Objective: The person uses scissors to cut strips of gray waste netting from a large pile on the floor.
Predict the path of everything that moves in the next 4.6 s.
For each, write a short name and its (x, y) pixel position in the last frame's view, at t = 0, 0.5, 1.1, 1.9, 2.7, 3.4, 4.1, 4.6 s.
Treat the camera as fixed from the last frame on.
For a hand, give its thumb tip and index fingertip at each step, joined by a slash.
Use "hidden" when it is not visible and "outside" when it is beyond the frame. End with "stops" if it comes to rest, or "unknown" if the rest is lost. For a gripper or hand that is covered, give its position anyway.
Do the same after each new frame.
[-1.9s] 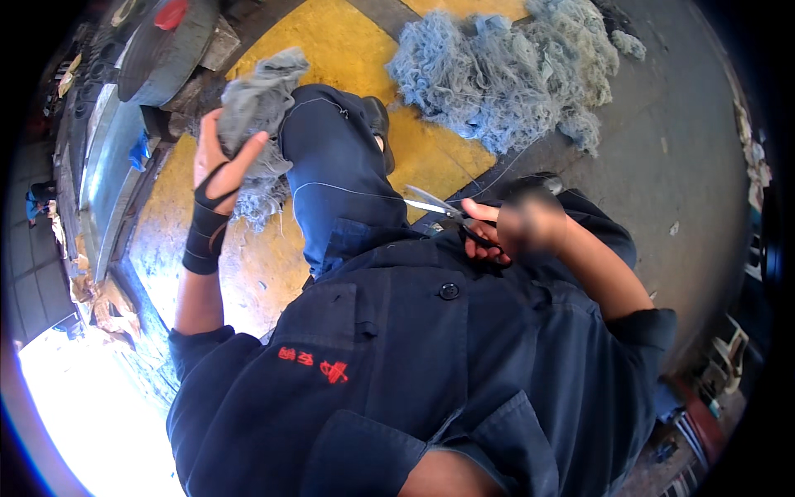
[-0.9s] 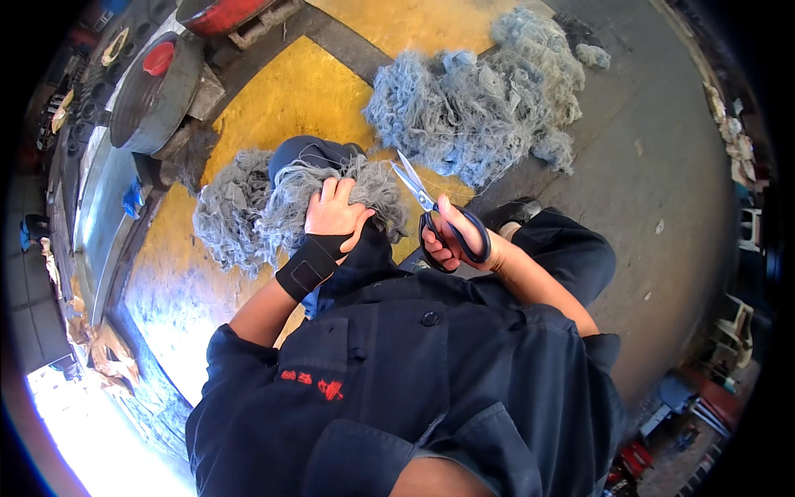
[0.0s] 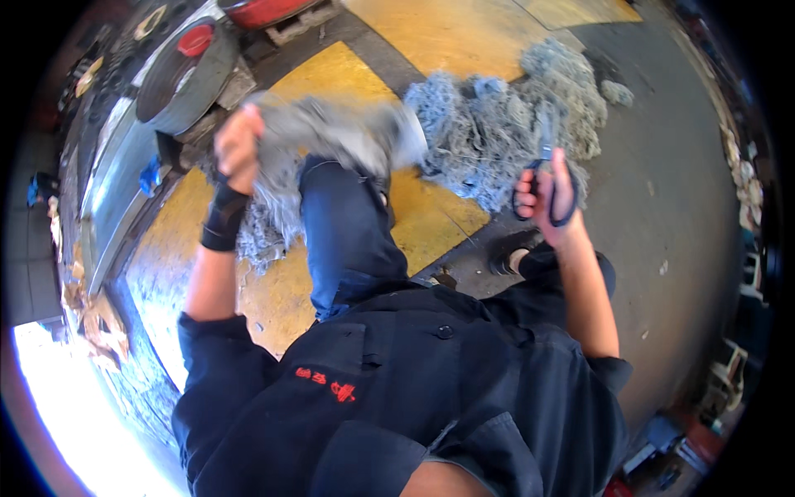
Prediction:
black-handled scissors: (545, 164) (577, 133) (579, 131) (616, 144) (601, 137) (577, 109) (573, 107) (646, 140)
clump of gray netting: (317, 134) (191, 148) hidden hidden hidden hidden hidden hidden
long strip of gray netting: hidden hidden hidden hidden (481, 77) (554, 18) (547, 17) (586, 71)
left hand: (248, 116)/(257, 129) (176, 144)/(179, 137) (319, 175)/(324, 148) (347, 66)/(349, 62) (459, 34)/(460, 36) outside outside (519, 14)/outside
right hand: (561, 149)/(529, 179) (586, 121)/(564, 142) (581, 121)/(562, 137) (612, 126)/(594, 147) (599, 123)/(588, 149) (567, 101)/(567, 124) (562, 101)/(564, 102) (632, 140)/(630, 133)

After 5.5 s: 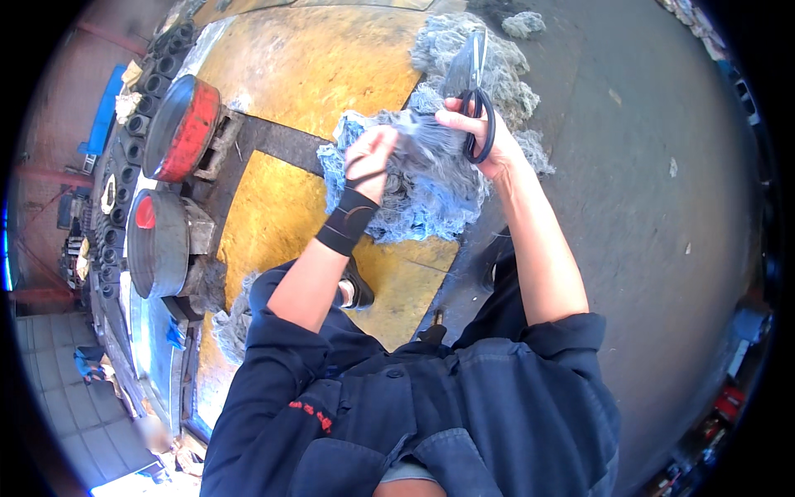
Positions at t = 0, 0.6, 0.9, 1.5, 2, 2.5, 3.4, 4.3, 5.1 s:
black-handled scissors: (476, 94) (488, 101) (501, 107) (521, 130) (422, 121) (455, 116) (487, 108) (421, 134) (349, 192)
long strip of gray netting: (425, 143) (336, 87) (268, 38) (282, 115) (408, 172) (431, 187) (411, 174) (403, 241) (376, 247)
left hand: (393, 133)/(401, 134) (205, 30)/(215, 25) outside (239, 76)/(199, 49) (404, 168)/(411, 161) (408, 205)/(409, 210) (341, 210)/(343, 207) (393, 270)/(387, 262) (400, 327)/(412, 325)
right hand: (441, 116)/(447, 105) (461, 105)/(476, 110) (483, 118)/(505, 124) (500, 130)/(515, 151) (402, 136)/(409, 138) (440, 149)/(451, 138) (462, 116)/(486, 113) (422, 153)/(438, 150) (354, 202)/(359, 191)

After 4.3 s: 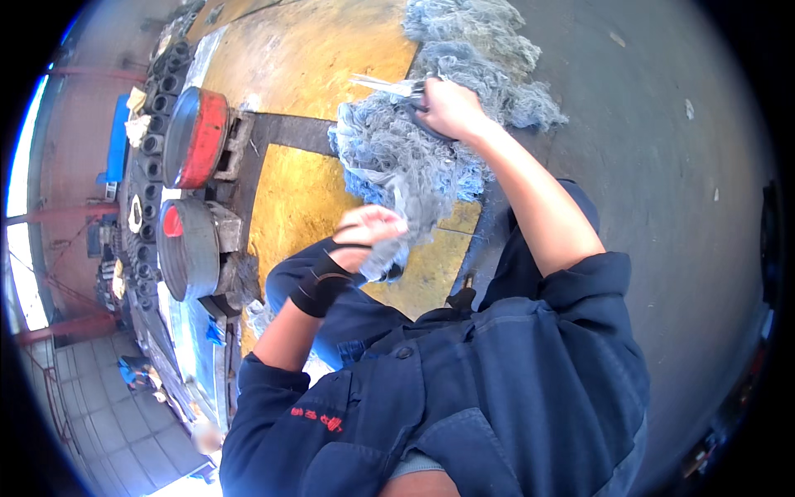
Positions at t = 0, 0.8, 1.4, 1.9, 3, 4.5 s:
black-handled scissors: (414, 93) (363, 167) outside hidden (383, 169) (365, 176)
long strip of gray netting: (412, 199) (392, 213) (363, 97) (216, 56) (394, 155) (383, 147)
left hand: (404, 229)/(399, 223) (419, 287)/(432, 285) (316, 195)/(318, 183) (99, 135)/(109, 124) (331, 161)/(339, 166) (343, 160)/(345, 162)
right hand: (418, 111)/(434, 106) (369, 175)/(373, 164) outside unknown

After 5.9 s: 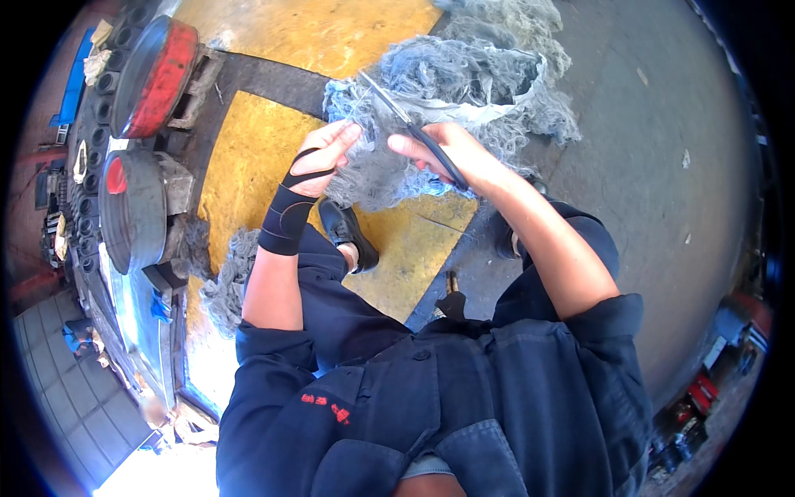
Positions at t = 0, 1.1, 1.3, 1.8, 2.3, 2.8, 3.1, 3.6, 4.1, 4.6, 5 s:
black-handled scissors: (412, 128) (428, 120) (419, 135) (606, 80) (625, 91) (505, 63) (246, 115) (289, 97) (337, 121) (374, 149) (396, 166)
long strip of gray netting: (391, 143) (383, 165) (376, 170) (450, 128) (519, 124) (502, 156) (553, 178) stops
clump of gray netting: hidden hidden hidden hidden (162, 210) (126, 272) (91, 276) (92, 196) (344, 205) (215, 218) (86, 307)
left hand: (359, 128)/(367, 137) (350, 129)/(360, 151) (334, 131)/(346, 151) (303, 150)/(293, 149) (96, 192)/(95, 196) (39, 264)/(38, 252) unknown
right hand: (397, 133)/(423, 165) (408, 133)/(438, 136) (422, 147)/(436, 138) (579, 80)/(581, 78) (612, 95)/(621, 104) (493, 84)/(522, 81) (247, 196)/(260, 101) (270, 156)/(289, 124) (307, 223)/(319, 179) (354, 186)/(356, 158) (383, 200)/(410, 172)

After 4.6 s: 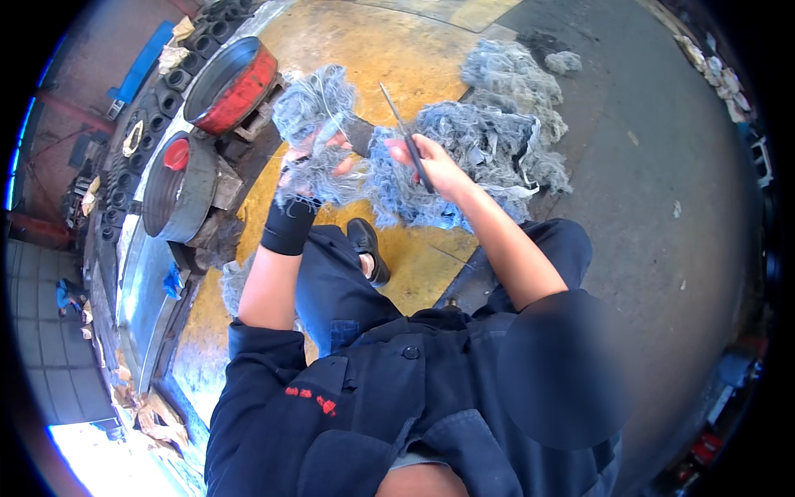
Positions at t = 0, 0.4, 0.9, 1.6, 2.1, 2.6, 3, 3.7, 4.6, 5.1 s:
black-handled scissors: (407, 139) (419, 160) (335, 261) (304, 231) (331, 285) (323, 187) (504, 109) (605, 129) (574, 123) (620, 151)
clump of gray netting: (318, 134) (162, 179) (136, 227) (152, 254) (132, 281) (150, 296) (229, 275) hidden hidden hidden
left hand: (298, 146)/(330, 130) (147, 178)/(160, 172) (122, 227)/(130, 223) (149, 273)/(162, 263) (137, 306)/(148, 288) (165, 310)/(165, 299) (225, 284)/(205, 274) (468, 189)/(468, 183) (454, 202)/(452, 201) (510, 249)/(524, 231)
right hand: (393, 151)/(396, 149) (408, 178)/(427, 168) (332, 255)/(336, 298) (310, 210)/(320, 261) (326, 263)/(345, 313) (327, 159)/(334, 206) (503, 97)/(494, 128) (582, 116)/(585, 127) (558, 116)/(562, 126) (596, 140)/(593, 152)

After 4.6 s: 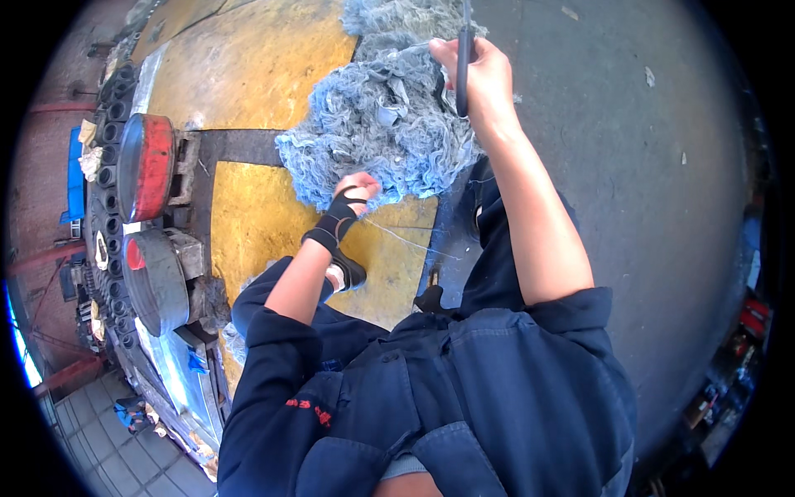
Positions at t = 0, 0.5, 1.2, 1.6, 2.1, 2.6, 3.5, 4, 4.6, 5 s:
black-handled scissors: (466, 40) (551, 57) (462, 66) (316, 129) (343, 96) (377, 70) (336, 128) (325, 157) (329, 203) (325, 197)
long strip of gray netting: (449, 127) (449, 127) (417, 149) (326, 174) (290, 187) (317, 152) (339, 180) (314, 174) (323, 163) (320, 163)
left hand: (379, 188)/(378, 185) (471, 197)/(479, 169) (406, 170)/(398, 169) (301, 183)/(307, 178) (221, 192)/(225, 190) (251, 186)/(253, 186) (320, 166)/(325, 166) (282, 169)/(287, 167) (278, 177)/(277, 176) (280, 178)/(280, 175)
right hand: (435, 44)/(452, 50) (506, 54)/(510, 70) (436, 83)/(458, 86) (324, 146)/(325, 131) (332, 125)/(345, 110) (376, 87)/(386, 68) (343, 150)/(348, 127) (312, 169)/(342, 189) (317, 209)/(353, 228) (312, 201)/(348, 223)

